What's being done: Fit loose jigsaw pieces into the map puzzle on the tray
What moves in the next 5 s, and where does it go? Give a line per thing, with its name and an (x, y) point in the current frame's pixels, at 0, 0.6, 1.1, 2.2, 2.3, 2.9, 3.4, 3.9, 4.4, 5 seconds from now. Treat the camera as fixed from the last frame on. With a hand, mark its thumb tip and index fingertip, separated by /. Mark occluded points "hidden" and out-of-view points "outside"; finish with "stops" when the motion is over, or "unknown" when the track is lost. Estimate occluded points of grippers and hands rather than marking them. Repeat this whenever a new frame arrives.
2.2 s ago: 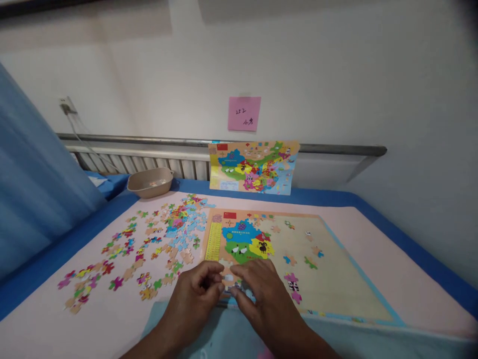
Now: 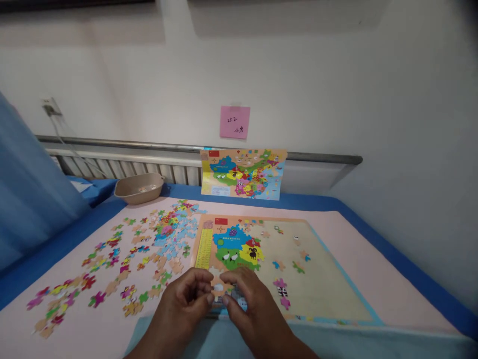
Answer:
right hand: (229, 297)/(218, 284) (229, 301)/(218, 287) (227, 298)/(217, 287) (226, 279)/(219, 278) (226, 279)/(219, 280) (224, 280)/(221, 281) (226, 278)/(220, 283) (227, 276)/(222, 278) (225, 281)/(222, 278) (229, 280)/(224, 279)

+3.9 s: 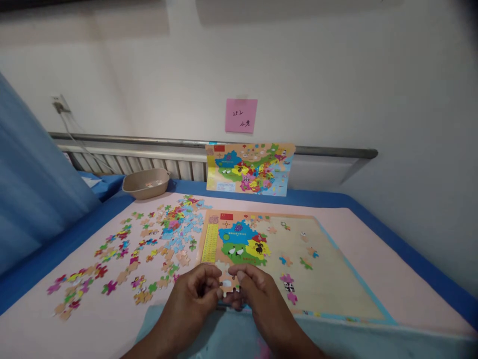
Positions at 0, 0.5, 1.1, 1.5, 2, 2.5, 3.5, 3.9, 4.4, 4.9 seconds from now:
right hand: (234, 270)/(229, 272) (233, 275)/(229, 272) (236, 274)/(231, 273) (237, 269)/(232, 271) (235, 269)/(230, 271) (233, 270)/(227, 273) (233, 279)/(228, 275) (232, 279)/(228, 275) (234, 266)/(228, 275) (236, 265)/(230, 274)

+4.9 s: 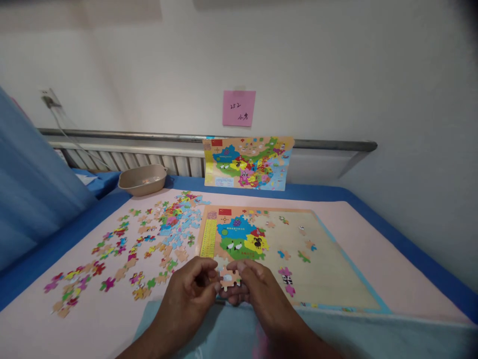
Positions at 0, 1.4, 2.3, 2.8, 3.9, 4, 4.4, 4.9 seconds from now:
peach jigsaw piece with a white-blue patch: (230, 279) (228, 282) (230, 286) (227, 288) (225, 282) stops
left hand: (216, 283)/(219, 270) (217, 289)/(228, 270) (222, 291)/(233, 279) (220, 289)/(232, 281) (216, 284)/(224, 276) (216, 284)/(225, 277) stops
right hand: (234, 260)/(229, 268) (233, 262)/(226, 272) (228, 265)/(225, 283) (226, 280)/(221, 282) (227, 276)/(225, 272) (226, 277)/(225, 272) (230, 278)/(226, 272) (230, 278)/(226, 273)

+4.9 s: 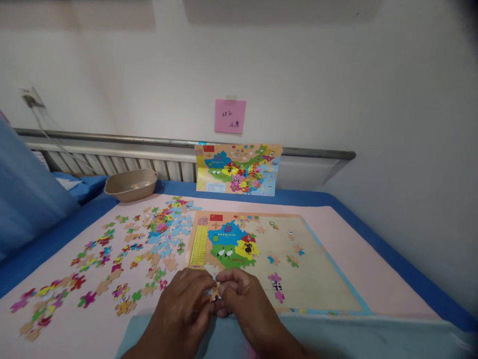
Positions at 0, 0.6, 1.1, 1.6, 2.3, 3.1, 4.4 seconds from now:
peach jigsaw piece with a white-blue patch: (214, 292) (218, 287) (221, 281) (219, 281) (225, 272) (231, 248) (237, 218)
left hand: (210, 294)/(218, 286) (197, 285)/(207, 275) unknown
right hand: (221, 285)/(217, 280) (218, 278)/(219, 275) (227, 275)/(222, 273) (221, 272)/(222, 273) (231, 266)/(228, 267) (252, 239)/(250, 244) (273, 230)/(267, 233)

